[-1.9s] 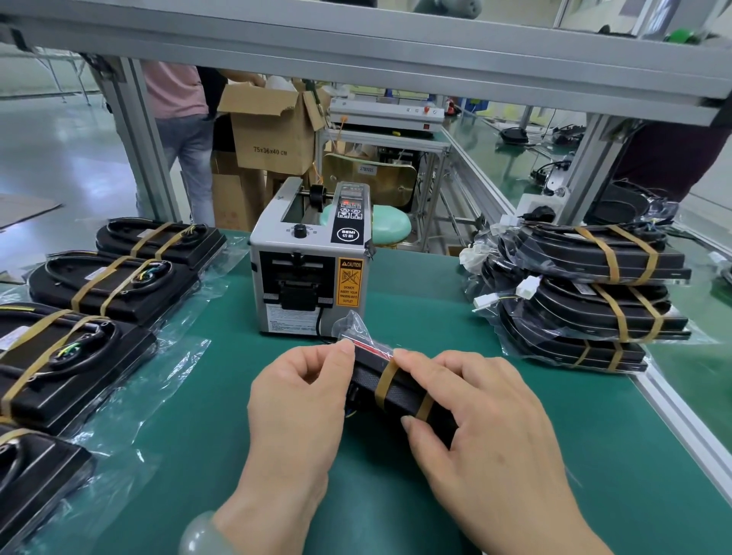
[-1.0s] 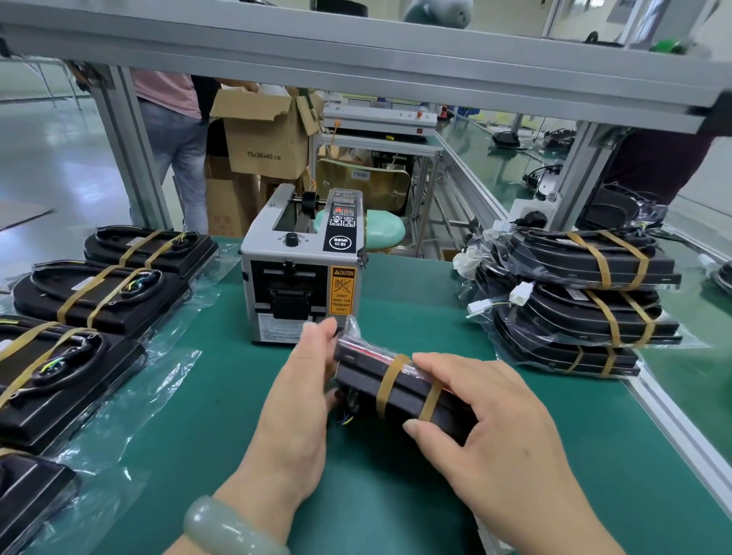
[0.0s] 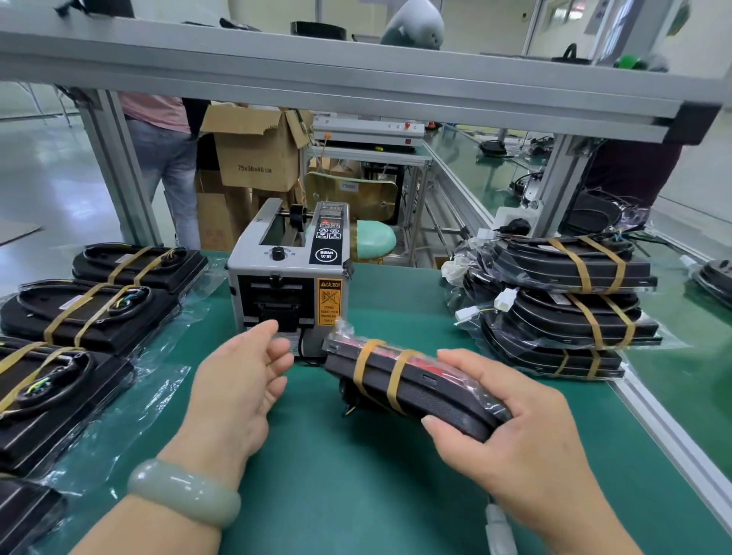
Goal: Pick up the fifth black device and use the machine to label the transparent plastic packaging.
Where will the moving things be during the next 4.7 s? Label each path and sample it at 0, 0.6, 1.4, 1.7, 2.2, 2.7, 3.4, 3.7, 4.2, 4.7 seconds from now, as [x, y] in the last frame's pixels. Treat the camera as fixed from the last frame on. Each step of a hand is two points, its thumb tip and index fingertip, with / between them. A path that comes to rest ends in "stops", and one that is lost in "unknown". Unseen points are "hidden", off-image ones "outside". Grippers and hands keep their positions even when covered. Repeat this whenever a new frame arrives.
black lamp unit with red lens, rubber bands and clear film: [414, 388] [419, 379] [419, 380] [418, 381] [395, 391] [395, 392] [395, 391] [393, 395] [406, 399] [403, 389]
left hand: [271, 319]/[277, 324] [278, 299]/[282, 303] [266, 296]/[268, 302] [298, 308]/[297, 322] [378, 376]/[392, 382] [383, 377]/[404, 390] [389, 381]/[400, 386] [399, 370]/[349, 344] [395, 448]/[430, 328] [394, 443]/[371, 312]
right hand: [427, 434]/[422, 364] [424, 425]/[435, 346] [425, 427]/[431, 351] [420, 428]/[429, 348] [393, 433]/[405, 362] [388, 426]/[395, 372] [382, 418]/[400, 368] [383, 424]/[389, 374] [380, 438]/[392, 363] [411, 450]/[427, 363]

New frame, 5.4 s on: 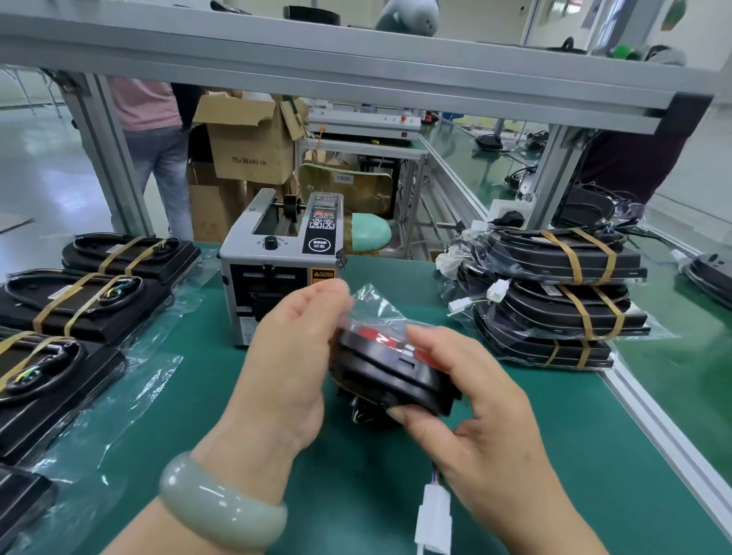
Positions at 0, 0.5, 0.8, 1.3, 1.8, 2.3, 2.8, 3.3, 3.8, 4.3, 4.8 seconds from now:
black lamp unit with red lens, rubber bands and clear film: [392, 370] [420, 360] [417, 362] [412, 364] [406, 366] [402, 370] [398, 371] [397, 372] [395, 374] [387, 375] [374, 385]
small piece of tape: hidden hidden hidden hidden [338, 330] [377, 370] hidden hidden hidden hidden hidden
left hand: [347, 289]/[355, 290] [273, 300]/[283, 301] [274, 293]/[282, 292] [269, 286]/[269, 289] [341, 312]/[341, 330] [369, 366]/[395, 360] [372, 351]/[388, 364] [370, 354]/[387, 384] [381, 359]/[349, 346] [405, 347]/[370, 300] [315, 339]/[352, 358]
right hand: [390, 407]/[401, 326] [400, 406]/[426, 327] [392, 404]/[423, 321] [393, 409]/[420, 327] [390, 405]/[413, 326] [379, 399]/[406, 336] [379, 397]/[401, 339] [377, 396]/[402, 339] [378, 395]/[402, 341] [366, 406]/[387, 317] [386, 428]/[399, 343]

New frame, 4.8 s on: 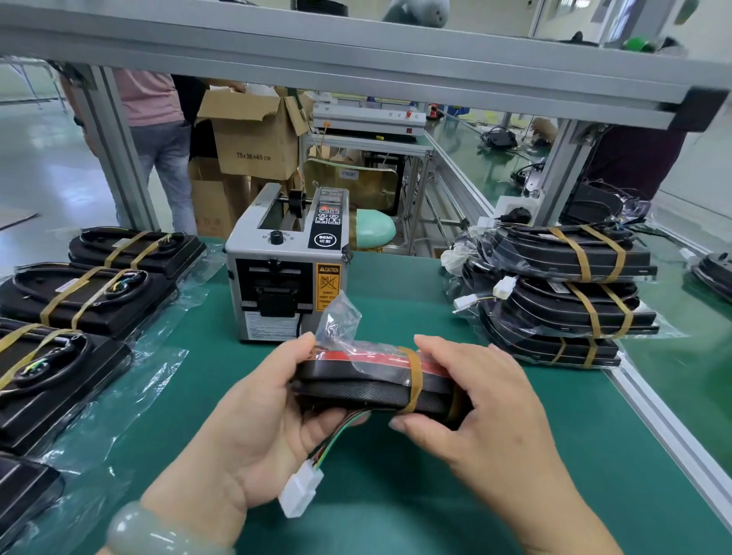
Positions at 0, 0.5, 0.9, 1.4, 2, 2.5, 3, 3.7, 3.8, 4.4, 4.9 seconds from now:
black lamp unit with red lens, rubber bands and clear film: [380, 381] [371, 389] [363, 402] [385, 376] [384, 379] [389, 383] [394, 391] stops
left hand: [321, 335]/[358, 354] [362, 303]/[355, 316] [375, 315]/[360, 333] [274, 295]/[279, 297] [270, 278]/[272, 285] [309, 312]/[314, 330] [361, 373]/[376, 386] [366, 368]/[378, 382] stops
right hand: [392, 424]/[405, 340] [381, 426]/[391, 358] [375, 440]/[359, 357] [393, 427]/[399, 345] [390, 431]/[396, 348] [401, 441]/[397, 361] [387, 454]/[400, 377] stops

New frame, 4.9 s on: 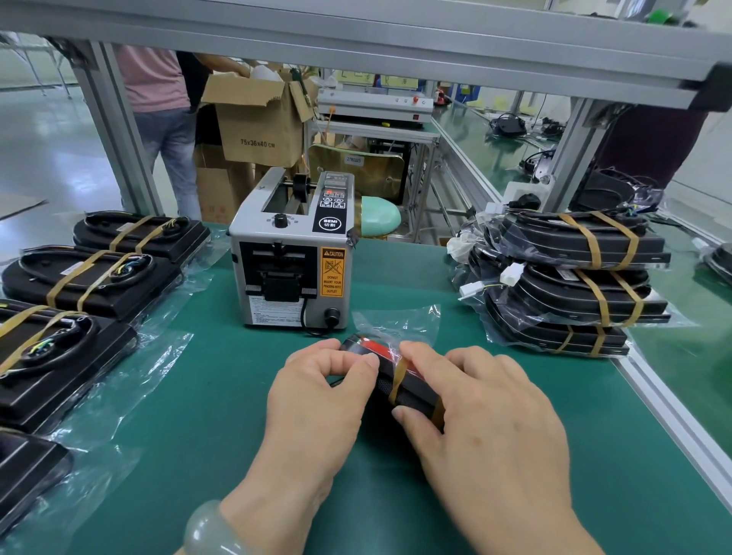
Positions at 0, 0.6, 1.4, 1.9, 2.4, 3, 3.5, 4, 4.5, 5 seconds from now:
black lamp unit with red lens, rubber bands and clear film: [399, 378] [397, 377] [427, 355] [422, 355] [419, 357] [419, 359] [421, 361] [411, 370] stops
left hand: [374, 354]/[381, 368] [396, 360]/[376, 327] [316, 290]/[323, 300] [280, 262]/[281, 272] [275, 273]/[275, 280] [277, 264]/[280, 270] [348, 285]/[343, 305] [393, 356]/[415, 367] [412, 353]/[423, 379] [405, 354]/[426, 370]
right hand: [391, 438]/[405, 364] [394, 433]/[404, 364] [454, 407]/[465, 337] [424, 402]/[442, 337] [424, 406]/[439, 341] [424, 412]/[437, 343] [424, 411]/[439, 339] [395, 416]/[412, 353] stops

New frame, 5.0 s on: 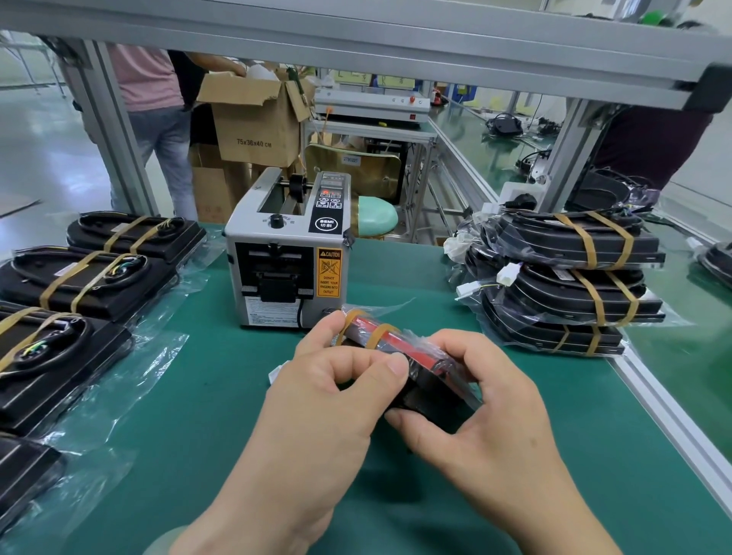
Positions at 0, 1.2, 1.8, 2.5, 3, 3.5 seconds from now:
black lamp unit with red lens, rubber bands and clear film: [409, 372] [407, 372] [370, 369] [389, 367] [401, 327] [356, 291]
left hand: [401, 356]/[422, 371] [421, 349]/[394, 336] [331, 276]/[346, 303] [317, 251]/[306, 282] [375, 340]/[382, 300] [284, 285]/[332, 263]
right hand: [389, 416]/[408, 353] [387, 414]/[409, 356] [386, 420]/[395, 355] [484, 368]/[460, 311] [509, 337]/[439, 306] [421, 374]/[379, 325]

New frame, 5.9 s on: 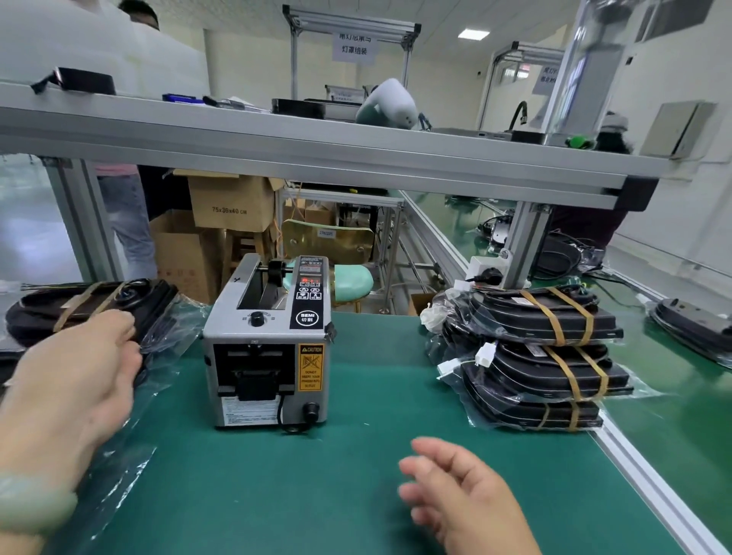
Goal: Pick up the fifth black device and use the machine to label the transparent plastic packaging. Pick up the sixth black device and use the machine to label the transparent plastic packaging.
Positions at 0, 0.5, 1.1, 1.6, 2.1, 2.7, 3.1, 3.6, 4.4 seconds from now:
black lamp unit with rubber bands and clear film: [542, 316] [535, 316] [528, 316] [410, 425] [397, 452] [384, 461] [371, 469] [419, 438] [409, 440]

